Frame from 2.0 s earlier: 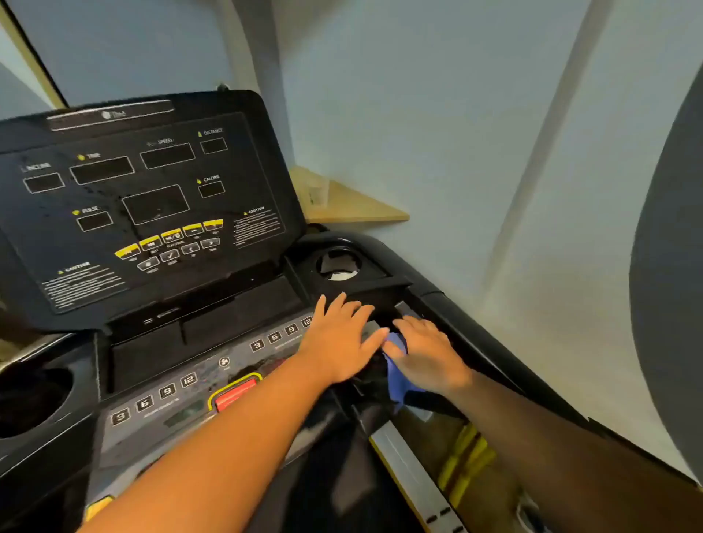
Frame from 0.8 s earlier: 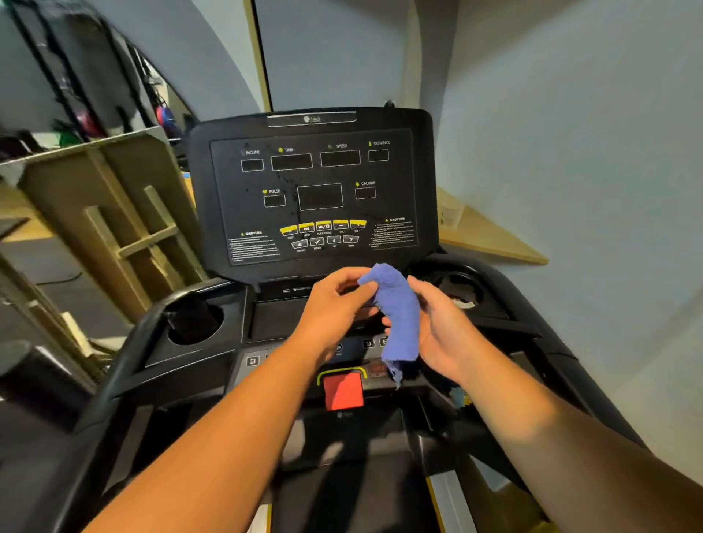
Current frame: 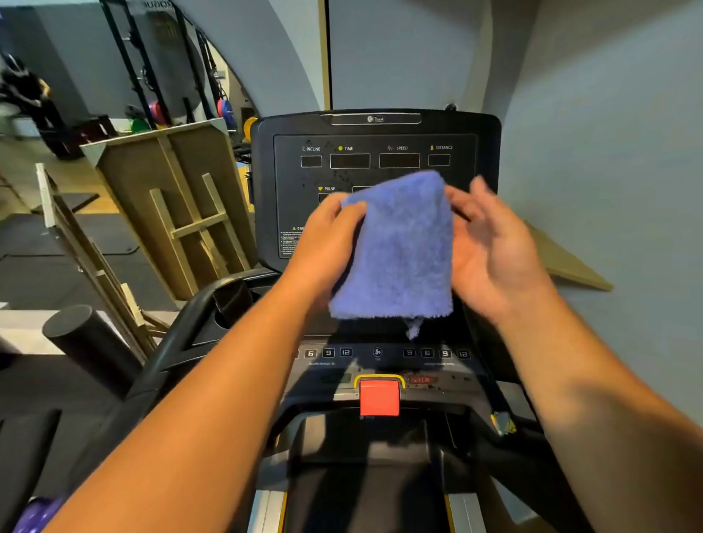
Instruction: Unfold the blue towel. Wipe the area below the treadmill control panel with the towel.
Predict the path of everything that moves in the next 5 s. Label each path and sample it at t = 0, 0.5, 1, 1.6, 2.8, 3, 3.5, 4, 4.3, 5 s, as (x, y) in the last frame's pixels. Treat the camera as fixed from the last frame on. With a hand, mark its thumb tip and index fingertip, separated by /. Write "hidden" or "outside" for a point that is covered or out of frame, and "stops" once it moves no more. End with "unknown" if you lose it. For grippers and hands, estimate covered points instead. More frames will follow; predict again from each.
blue towel: (399, 248) (378, 327) (388, 313) (360, 368) (376, 382) (409, 366) (415, 364) (436, 362) (381, 370) (353, 364)
left hand: (363, 208)/(375, 215) (362, 278)/(358, 287) (247, 357)/(254, 365) (232, 394)/(234, 425) (236, 396)/(239, 424) (237, 393)/(237, 425) (237, 395)/(240, 426) (236, 395)/(241, 422) (237, 396)/(239, 426) (240, 395)/(242, 430)
right hand: (457, 188)/(428, 198) (390, 311)/(369, 316) (380, 323)/(379, 304) (342, 398)/(350, 353) (373, 421)/(360, 377) (379, 388)/(391, 348) (377, 389)/(393, 345) (396, 385)/(421, 345) (365, 409)/(363, 363) (307, 374)/(341, 338)

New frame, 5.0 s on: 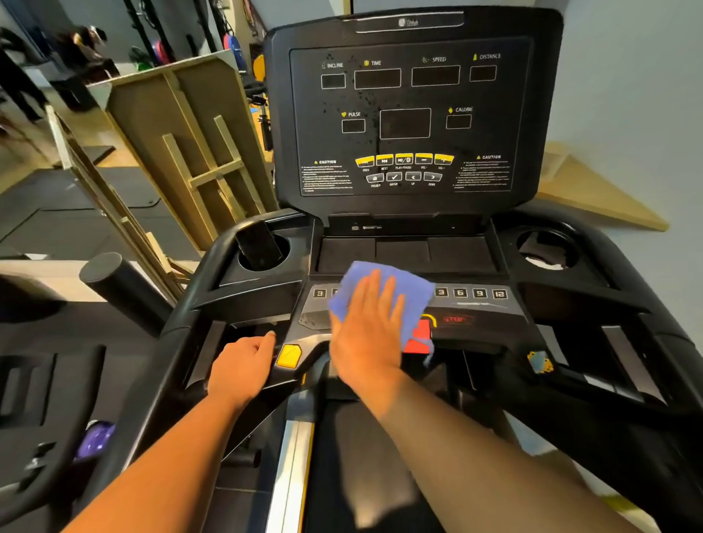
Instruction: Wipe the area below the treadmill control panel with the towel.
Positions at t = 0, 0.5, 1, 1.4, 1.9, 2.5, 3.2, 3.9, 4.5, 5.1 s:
blue towel: (381, 302) (382, 314) (496, 318) (384, 305) (390, 309) (353, 302) (432, 312) (514, 321) (516, 333) (329, 327)
right hand: (334, 312)/(368, 277) (371, 349)/(364, 310) (445, 311)/(486, 299) (339, 316)/(373, 280) (366, 337)/(374, 298) (320, 331)/(325, 283) (420, 348)/(404, 311) (494, 353)/(503, 314) (464, 338)/(491, 320) (315, 368)/(305, 323)

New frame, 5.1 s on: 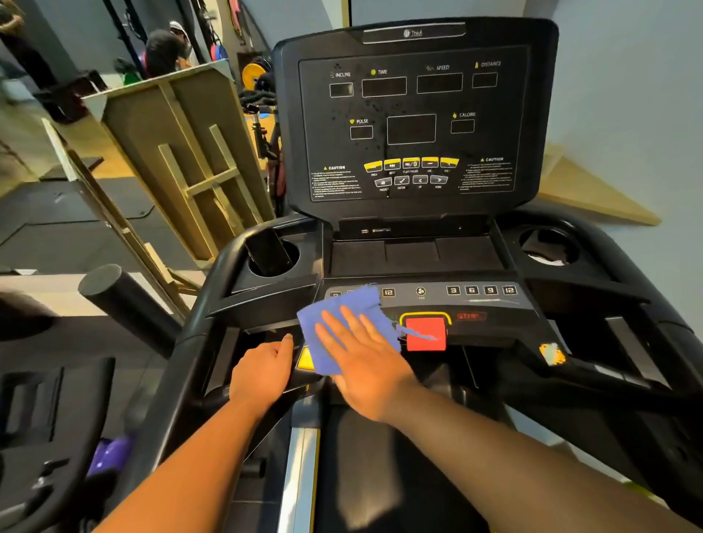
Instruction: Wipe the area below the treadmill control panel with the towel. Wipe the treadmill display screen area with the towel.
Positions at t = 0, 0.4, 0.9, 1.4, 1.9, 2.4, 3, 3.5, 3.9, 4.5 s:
blue towel: (347, 327) (337, 325) (361, 304) (358, 334) (387, 268) (432, 72) (409, 87) (383, 92) (352, 143) (349, 167)
left hand: (284, 331)/(286, 362) (285, 332)/(288, 367) (285, 333)/(289, 359) (287, 328)/(293, 350) (305, 258)/(307, 272) (325, 244)/(324, 256) stops
right hand: (335, 368)/(323, 325) (315, 366)/(310, 321) (334, 329)/(337, 288) (343, 375)/(331, 336) (407, 241)/(391, 248) (399, 68)/(425, 47) (372, 123)/(385, 75) (358, 122)/(359, 75) (351, 178)/(328, 147) (345, 205)/(324, 175)

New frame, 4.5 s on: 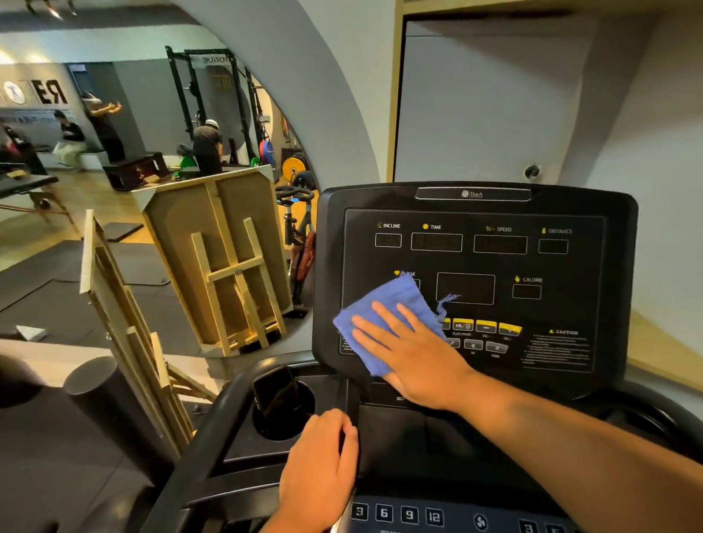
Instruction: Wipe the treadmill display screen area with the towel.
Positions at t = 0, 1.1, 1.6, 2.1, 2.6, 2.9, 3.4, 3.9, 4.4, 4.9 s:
blue towel: (389, 321) (442, 300) (504, 242) (551, 217) (446, 207) (503, 277) (531, 300) (536, 322) (538, 349) (510, 357)
right hand: (380, 365)/(360, 327) (409, 335)/(409, 289) (461, 266)/(476, 224) (500, 230)/(520, 196) (420, 240)/(418, 199) (461, 304)/(471, 259) (488, 328)/(498, 282) (493, 349)/(500, 299) (529, 391)/(499, 354) (511, 402)/(478, 375)

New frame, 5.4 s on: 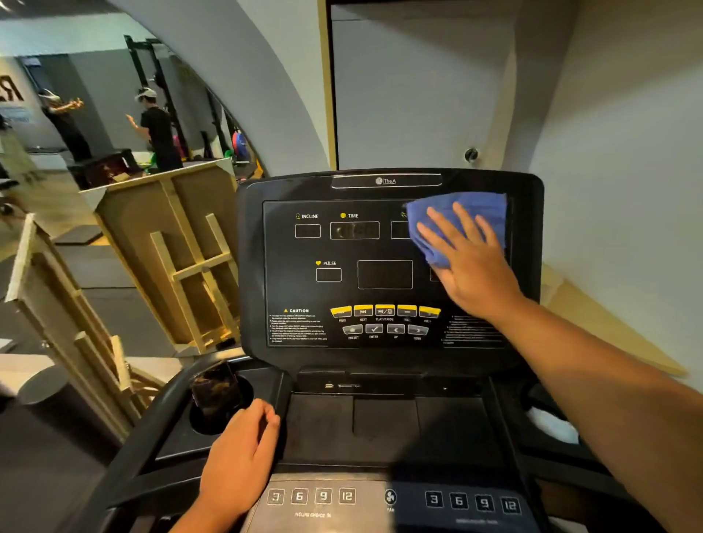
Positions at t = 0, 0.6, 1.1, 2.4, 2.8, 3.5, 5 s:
blue towel: (457, 227) (523, 205) (478, 211) (490, 331) (396, 334) (315, 323) (490, 245)
right hand: (436, 262)/(425, 224) (484, 229)/(493, 190) (448, 240)/(445, 201) (480, 370)/(450, 335) (387, 381)/(364, 354) (308, 367)/(288, 346) (449, 269)/(460, 230)

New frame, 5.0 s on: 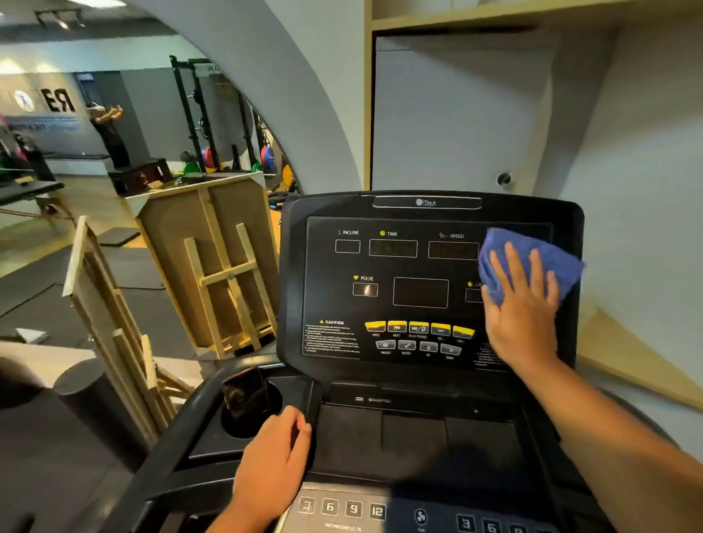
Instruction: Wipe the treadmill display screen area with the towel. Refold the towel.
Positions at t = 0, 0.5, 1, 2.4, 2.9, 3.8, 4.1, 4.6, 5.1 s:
blue towel: (528, 268) (562, 244) (439, 368) outside outside outside outside outside outside
left hand: (307, 422)/(304, 433) (309, 424)/(306, 435) (310, 420)/(308, 435) outside outside outside/(320, 510) outside/(302, 499) outside (298, 450)/(320, 451)
right hand: (485, 290)/(497, 252) (524, 268)/(531, 229) (413, 406)/(403, 365) outside outside outside outside/(438, 493) outside outside/(313, 502)

